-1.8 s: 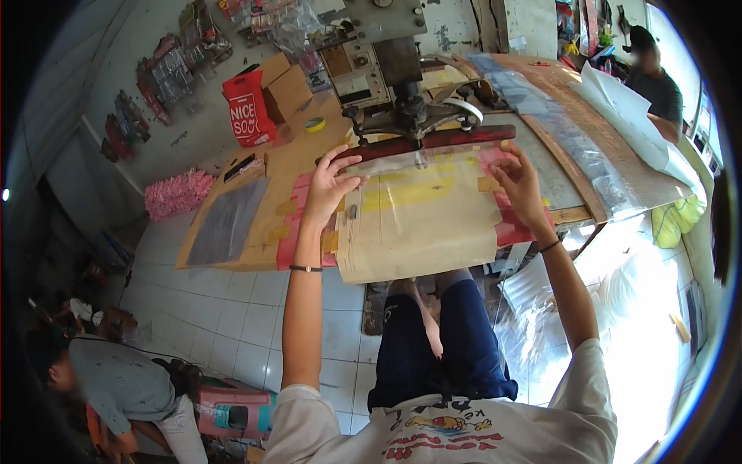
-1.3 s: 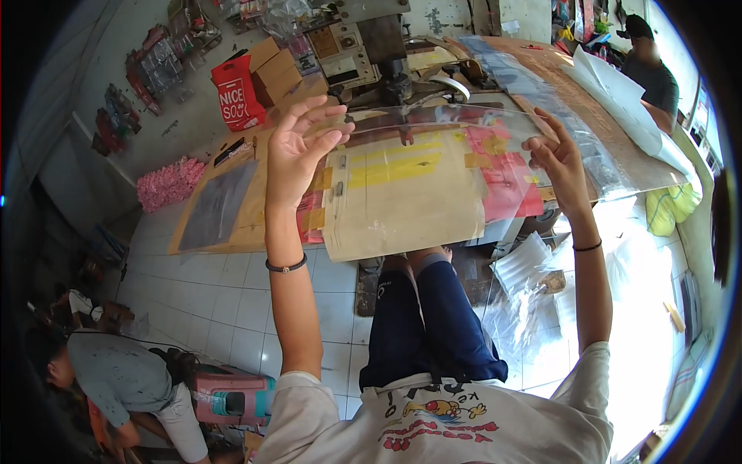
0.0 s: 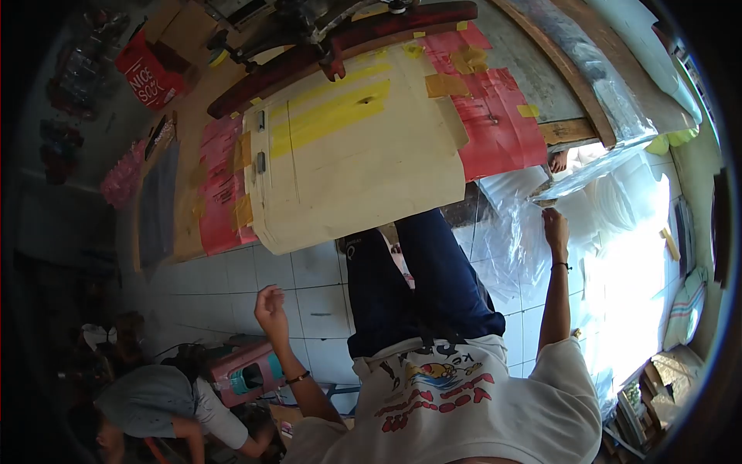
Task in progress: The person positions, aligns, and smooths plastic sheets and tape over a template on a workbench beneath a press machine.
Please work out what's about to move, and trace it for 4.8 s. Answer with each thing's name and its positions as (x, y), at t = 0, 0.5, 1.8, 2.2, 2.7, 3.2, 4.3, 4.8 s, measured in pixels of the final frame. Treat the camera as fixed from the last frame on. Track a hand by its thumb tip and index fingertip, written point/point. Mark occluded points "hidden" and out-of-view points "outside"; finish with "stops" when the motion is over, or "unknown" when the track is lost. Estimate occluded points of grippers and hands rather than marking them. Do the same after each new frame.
clear plastic sheet: hidden hidden (152, 207) (151, 206) (156, 200) (159, 192) (372, 187) (354, 198)
left hand: (276, 292)/(276, 287) (175, 232)/(159, 230) (174, 199)/(168, 197) (176, 195)/(164, 198) (167, 201)/(165, 200) (156, 200)/(152, 205) (407, 278)/(405, 212) (346, 217)/(337, 164)
right hand: (545, 212)/(546, 212) (522, 247)/(525, 240) (397, 181)/(392, 167) (384, 188)/(379, 172) (377, 211)/(370, 194) (401, 241)/(395, 221) (418, 265)/(411, 251) (442, 237)/(439, 240)

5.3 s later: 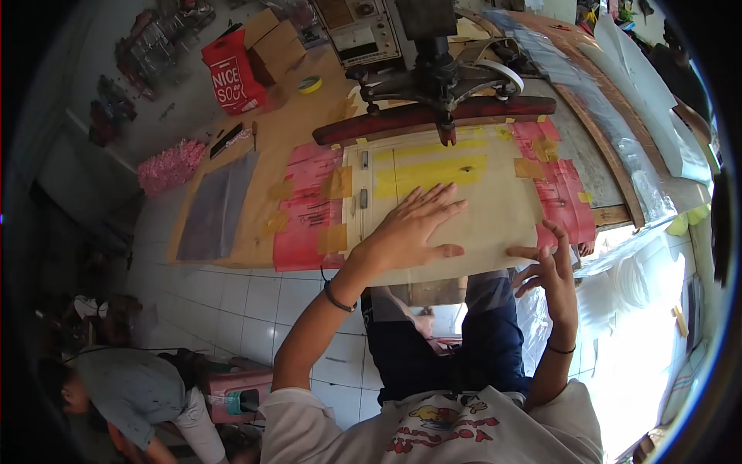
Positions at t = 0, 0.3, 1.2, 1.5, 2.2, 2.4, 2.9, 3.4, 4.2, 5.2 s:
clear plastic sheet: (446, 241) (456, 236) (447, 216) (447, 210) stops
left hand: (462, 255)/(464, 202) (431, 227)/(422, 177) (397, 181)/(387, 152) (397, 177)/(387, 150) (401, 177)/(384, 146) (398, 168)/(381, 140) (395, 167)/(382, 147) (387, 163)/(378, 150) (387, 172)/(375, 151) (385, 170)/(376, 148)
right hand: (540, 247)/(545, 226) (544, 213)/(547, 188) (516, 156)/(518, 146) (518, 155)/(516, 144) (515, 149)/(515, 147) (516, 147)/(516, 145) (513, 150)/(514, 146) (513, 148)/(514, 144) stops

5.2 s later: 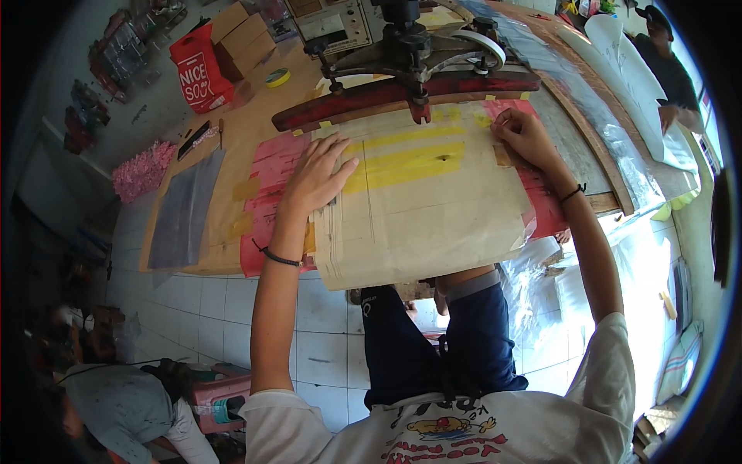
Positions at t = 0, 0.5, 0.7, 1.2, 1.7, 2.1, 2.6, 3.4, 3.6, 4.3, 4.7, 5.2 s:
left hand: (354, 161)/(344, 138) (359, 171)/(345, 140) (358, 171)/(344, 141) (360, 171)/(341, 141) (356, 160)/(339, 134) (355, 156)/(337, 129) (354, 152)/(337, 129) (337, 157)/(332, 142) (341, 160)/(336, 152) (346, 167)/(336, 153) (339, 241)/(311, 204) (343, 245)/(325, 210)
right hand: (495, 128)/(495, 126) (491, 130)/(498, 126) (491, 127)/(498, 123) (492, 130)/(498, 128) (473, 141)/(471, 112) (468, 141)/(466, 111) (467, 136)/(467, 109) (486, 150)/(481, 143) (486, 150)/(482, 145) (494, 162)/(489, 155) (515, 202)/(516, 189) (516, 182)/(515, 175)

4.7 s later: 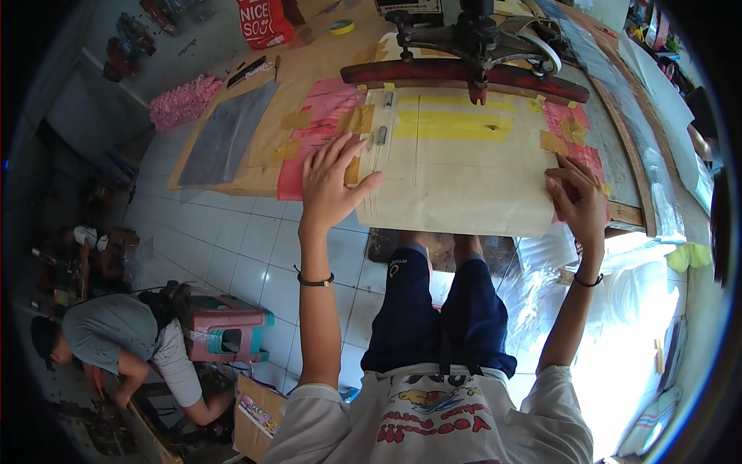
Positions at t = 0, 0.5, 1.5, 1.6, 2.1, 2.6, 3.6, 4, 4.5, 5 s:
left hand: (382, 181)/(361, 142) (385, 185)/(375, 150) (388, 205)/(387, 186) (388, 204)/(388, 186) (385, 200)/(386, 184) (384, 199)/(387, 183) (384, 205)/(384, 185) stops
right hand: (551, 185)/(554, 174) (555, 167)/(555, 162) (517, 150)/(515, 123) (517, 149)/(514, 123) (518, 149)/(515, 123) (518, 150)/(516, 123) (516, 155)/(518, 127) stops

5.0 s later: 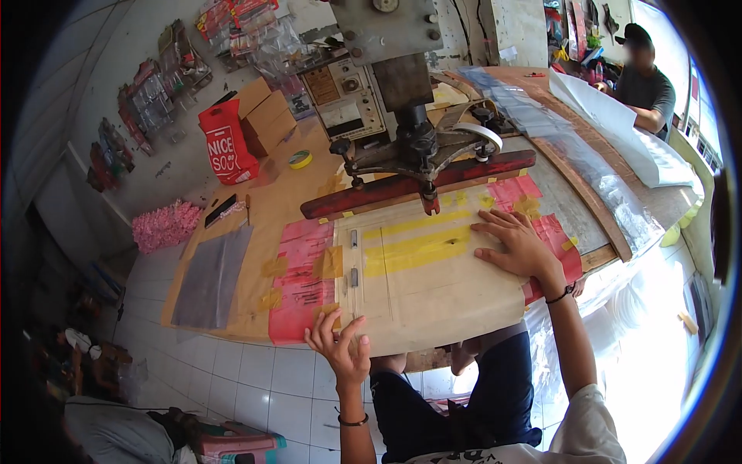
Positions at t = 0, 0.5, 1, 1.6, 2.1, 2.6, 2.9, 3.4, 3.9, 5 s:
right hand: (479, 255)/(477, 228) (480, 257)/(478, 229) (480, 254)/(478, 228) (493, 238)/(491, 222) (501, 232)/(495, 225) (501, 233)/(493, 230) (502, 233)/(493, 231) (499, 235)/(497, 233) stops

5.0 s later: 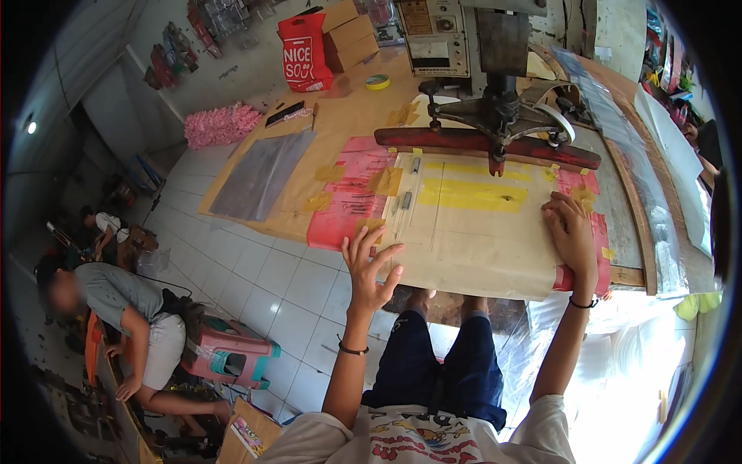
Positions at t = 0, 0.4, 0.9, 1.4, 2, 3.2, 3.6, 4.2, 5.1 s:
clear plastic sheet: (473, 223) (473, 223) (473, 223) (473, 223) (473, 223) (475, 223) (472, 241) (475, 281) (471, 284)
left hand: (403, 267)/(401, 248) (404, 269)/(400, 247) (404, 269)/(401, 248) (403, 268)/(401, 247) (398, 265)/(400, 247) (457, 227)/(452, 193) (459, 225)/(448, 190) (459, 235)/(446, 191) (451, 225)/(438, 211)
right hand: (551, 214)/(550, 209) (553, 216)/(551, 211) (553, 216)/(551, 212) (552, 217)/(550, 213) (546, 220)/(546, 211) (511, 219)/(520, 189) (498, 217)/(511, 189) (524, 255)/(524, 231) (528, 230)/(534, 219)

